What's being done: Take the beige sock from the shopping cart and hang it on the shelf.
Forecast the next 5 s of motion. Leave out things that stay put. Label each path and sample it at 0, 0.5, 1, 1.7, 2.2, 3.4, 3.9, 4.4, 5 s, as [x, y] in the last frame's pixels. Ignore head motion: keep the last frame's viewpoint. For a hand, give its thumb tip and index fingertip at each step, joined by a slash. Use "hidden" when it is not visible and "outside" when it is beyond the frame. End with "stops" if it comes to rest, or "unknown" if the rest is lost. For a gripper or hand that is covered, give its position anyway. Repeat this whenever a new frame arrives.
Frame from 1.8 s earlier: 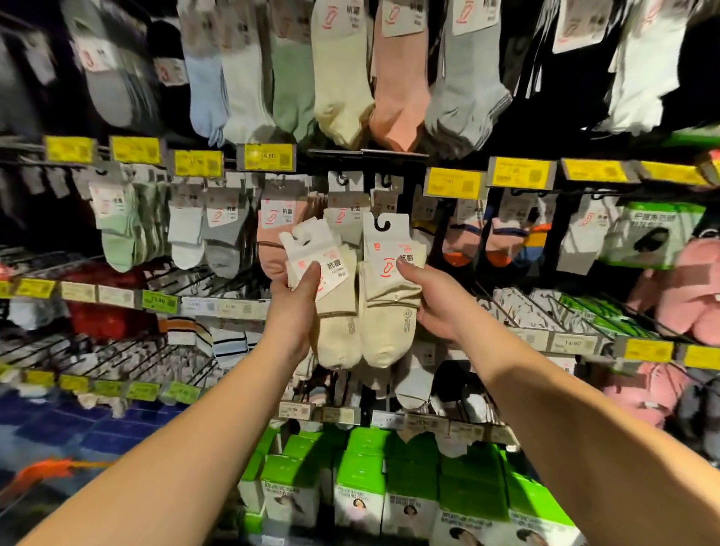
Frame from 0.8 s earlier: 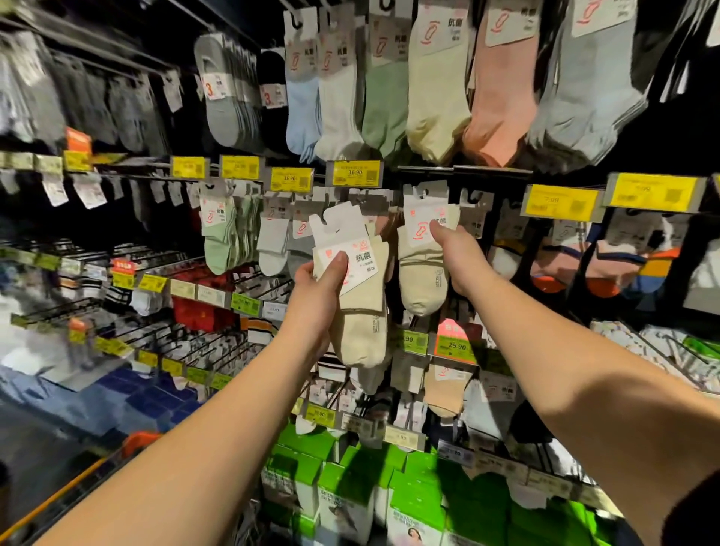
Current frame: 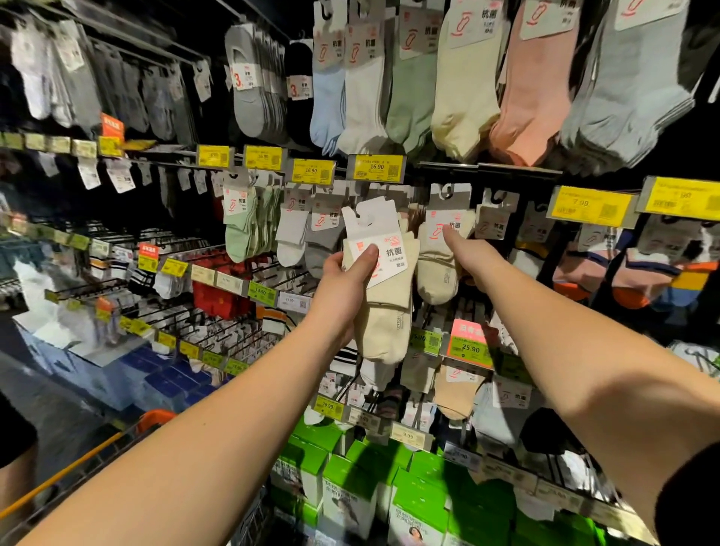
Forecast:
beige sock pair: [385, 284] [378, 304] [382, 294] [444, 253] [441, 251] hidden hidden hidden hidden
beige sock pair: hidden hidden [344, 230] [372, 269] [384, 273] [433, 255] stops
left hand: [374, 248]/[352, 254] [378, 273]/[367, 266] [358, 239]/[359, 252] [364, 254]/[362, 256] [380, 257]/[378, 258] [434, 239]/[425, 247] [417, 247]/[418, 251] [408, 291]/[414, 289] outside
right hand: [444, 220]/[466, 245] [386, 273]/[394, 267] [385, 274]/[378, 263] [455, 215]/[465, 220] [452, 215]/[470, 225] [446, 221]/[453, 225] [446, 219]/[462, 235] [459, 276]/[475, 274] outside

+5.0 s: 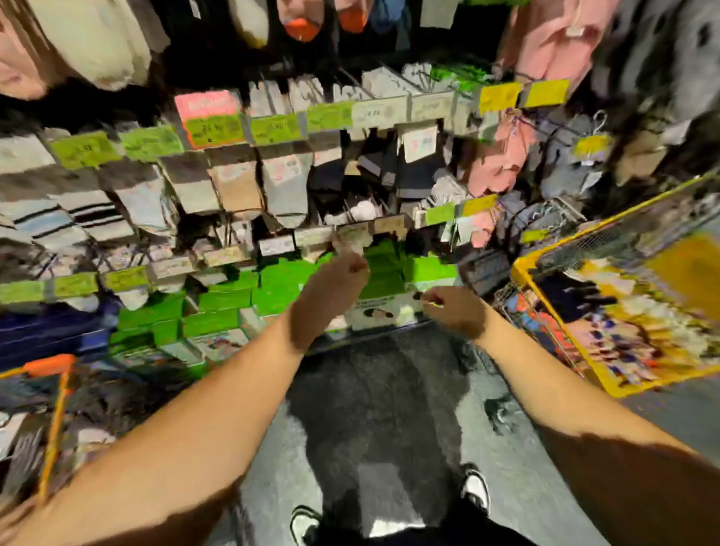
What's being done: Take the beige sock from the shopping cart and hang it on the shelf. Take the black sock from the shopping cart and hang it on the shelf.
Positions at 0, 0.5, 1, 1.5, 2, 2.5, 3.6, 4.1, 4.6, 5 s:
black sock pair: hidden hidden hidden hidden hidden hidden hidden [600, 280] [593, 290] [680, 278]
black sock pair: hidden hidden [617, 279] [585, 285] [579, 289] [581, 289] [612, 288] [578, 295] [569, 297] [613, 283]
left hand: [362, 268]/[363, 277] [603, 307]/[593, 316] [612, 301]/[608, 305] [582, 294]/[560, 284] [558, 285]/[550, 289] [571, 294]/[562, 292] [620, 288]/[613, 298] [589, 288]/[570, 292] [575, 287]/[558, 290] [623, 266]/[613, 266]
right hand: [418, 305]/[424, 307] [623, 342]/[628, 352] [650, 320]/[638, 323] [598, 301]/[594, 307] [593, 295]/[589, 304] [580, 275]/[585, 305] [611, 295]/[601, 306] [602, 306]/[594, 311] [584, 291]/[582, 306] [662, 281]/[649, 290]

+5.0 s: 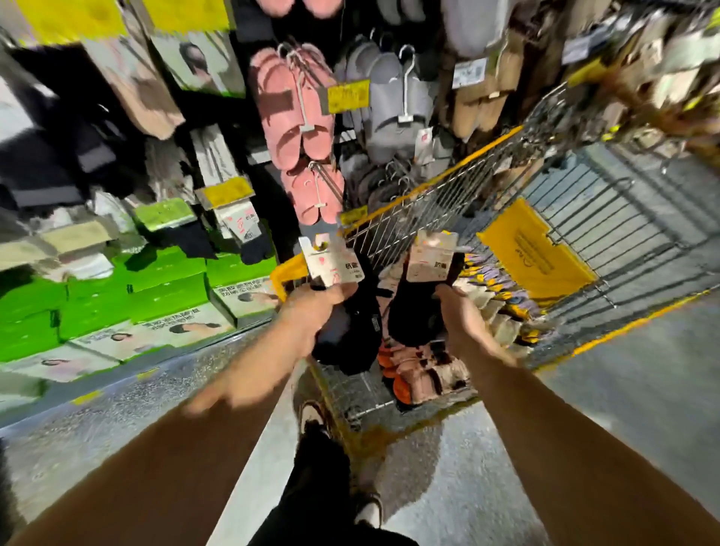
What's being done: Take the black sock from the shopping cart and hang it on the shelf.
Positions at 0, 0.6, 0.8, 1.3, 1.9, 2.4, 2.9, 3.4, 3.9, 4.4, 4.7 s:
black sock pair: [421, 293] outside hidden hidden hidden hidden hidden hidden hidden hidden hidden
black sock pair: [343, 307] outside hidden hidden hidden hidden hidden hidden hidden hidden hidden
left hand: [356, 280]/[351, 279] outside unknown
right hand: [428, 286]/[419, 295] outside outside unknown

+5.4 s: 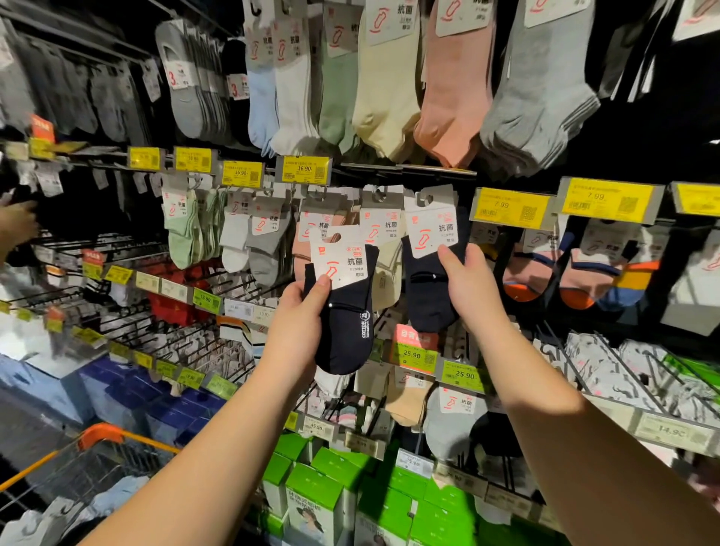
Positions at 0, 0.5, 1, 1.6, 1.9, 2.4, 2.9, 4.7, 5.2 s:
black sock pair: [433, 261] [433, 259] [431, 251] [436, 243] hidden hidden hidden hidden hidden
black sock pair: [343, 302] [354, 301] [362, 303] [393, 302] [416, 286] [421, 262] [427, 257] hidden hidden
left hand: [327, 273]/[329, 284] [336, 274]/[341, 279] [344, 276]/[347, 275] [378, 280]/[380, 282] [408, 270]/[404, 286] [407, 254]/[407, 265] [407, 258]/[407, 266] outside outside
right hand: [443, 244]/[446, 244] [444, 243]/[453, 251] [440, 247]/[463, 249] [414, 284]/[401, 285] [425, 263]/[426, 265] [428, 237]/[426, 237] [434, 234]/[438, 245] outside outside

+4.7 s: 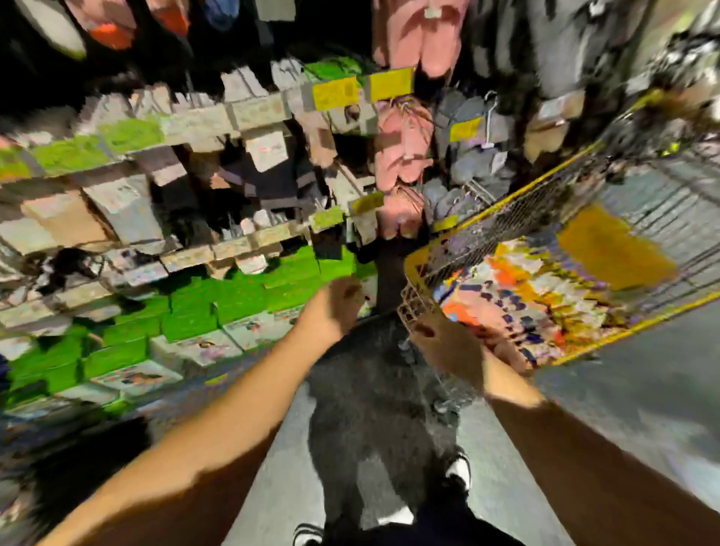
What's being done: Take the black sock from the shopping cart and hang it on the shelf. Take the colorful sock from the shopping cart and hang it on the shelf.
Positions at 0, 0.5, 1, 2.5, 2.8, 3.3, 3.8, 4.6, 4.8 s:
orange, yellow and blue sock pair: hidden [442, 292] [442, 292] [469, 306] [475, 302] [495, 278] [498, 219] [214, 198] [123, 209]
bunch of pink socks with navy trim: hidden [465, 304] [465, 304] [471, 332] [479, 328] [517, 308] [543, 241] [99, 159] outside
left hand: [357, 298]/[362, 304] [494, 293]/[488, 302] [481, 281]/[476, 285] [474, 288]/[466, 291] [482, 289]/[477, 288] [511, 260]/[504, 264] [531, 213]/[529, 202] [194, 199]/[133, 155] [42, 209]/outside
right hand: [408, 337]/[411, 339] [538, 322]/[541, 330] [517, 311]/[507, 318] [487, 298]/[500, 315] [494, 294]/[495, 303] [516, 257]/[505, 273] [546, 205]/[532, 220] [107, 124]/[149, 78] outside

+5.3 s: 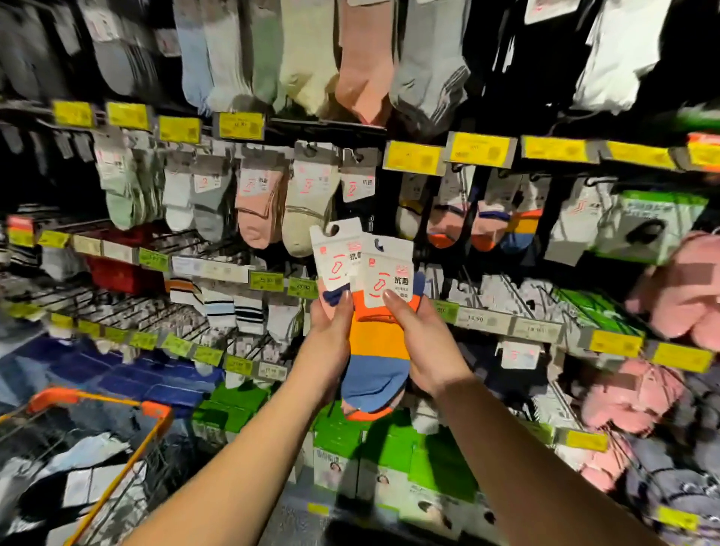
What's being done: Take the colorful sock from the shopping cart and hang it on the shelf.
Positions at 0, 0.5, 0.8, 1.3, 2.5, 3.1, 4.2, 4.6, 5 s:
orange, yellow and blue sock pair: [379, 329] [398, 275] [387, 270] [382, 275] [528, 267] [581, 238] [557, 215] [546, 220] [546, 220]
pink sock pair with navy trim: hidden [371, 341] [350, 310] [352, 306] [437, 292] [463, 284] [444, 292] [401, 289] [385, 281]
bunch of pink socks with navy trim: [334, 287] [347, 247] [338, 244] [335, 242] [405, 227] [432, 216] [414, 228] [373, 222] [331, 223]
left hand: [348, 287]/[345, 291] [370, 249]/[367, 248] [362, 249]/[355, 241] [348, 249]/[337, 245] [433, 252]/[416, 230] [452, 245]/[443, 217] [439, 258]/[429, 233] [394, 255]/[382, 231] [348, 232]/[328, 214]
right hand: [381, 293]/[381, 286] [395, 251]/[383, 247] [390, 245]/[375, 244] [391, 255]/[385, 252] [545, 242]/[540, 235] [604, 207]/[598, 203] [526, 238]/[516, 251] [401, 263]/[408, 259] [392, 261]/[389, 249]

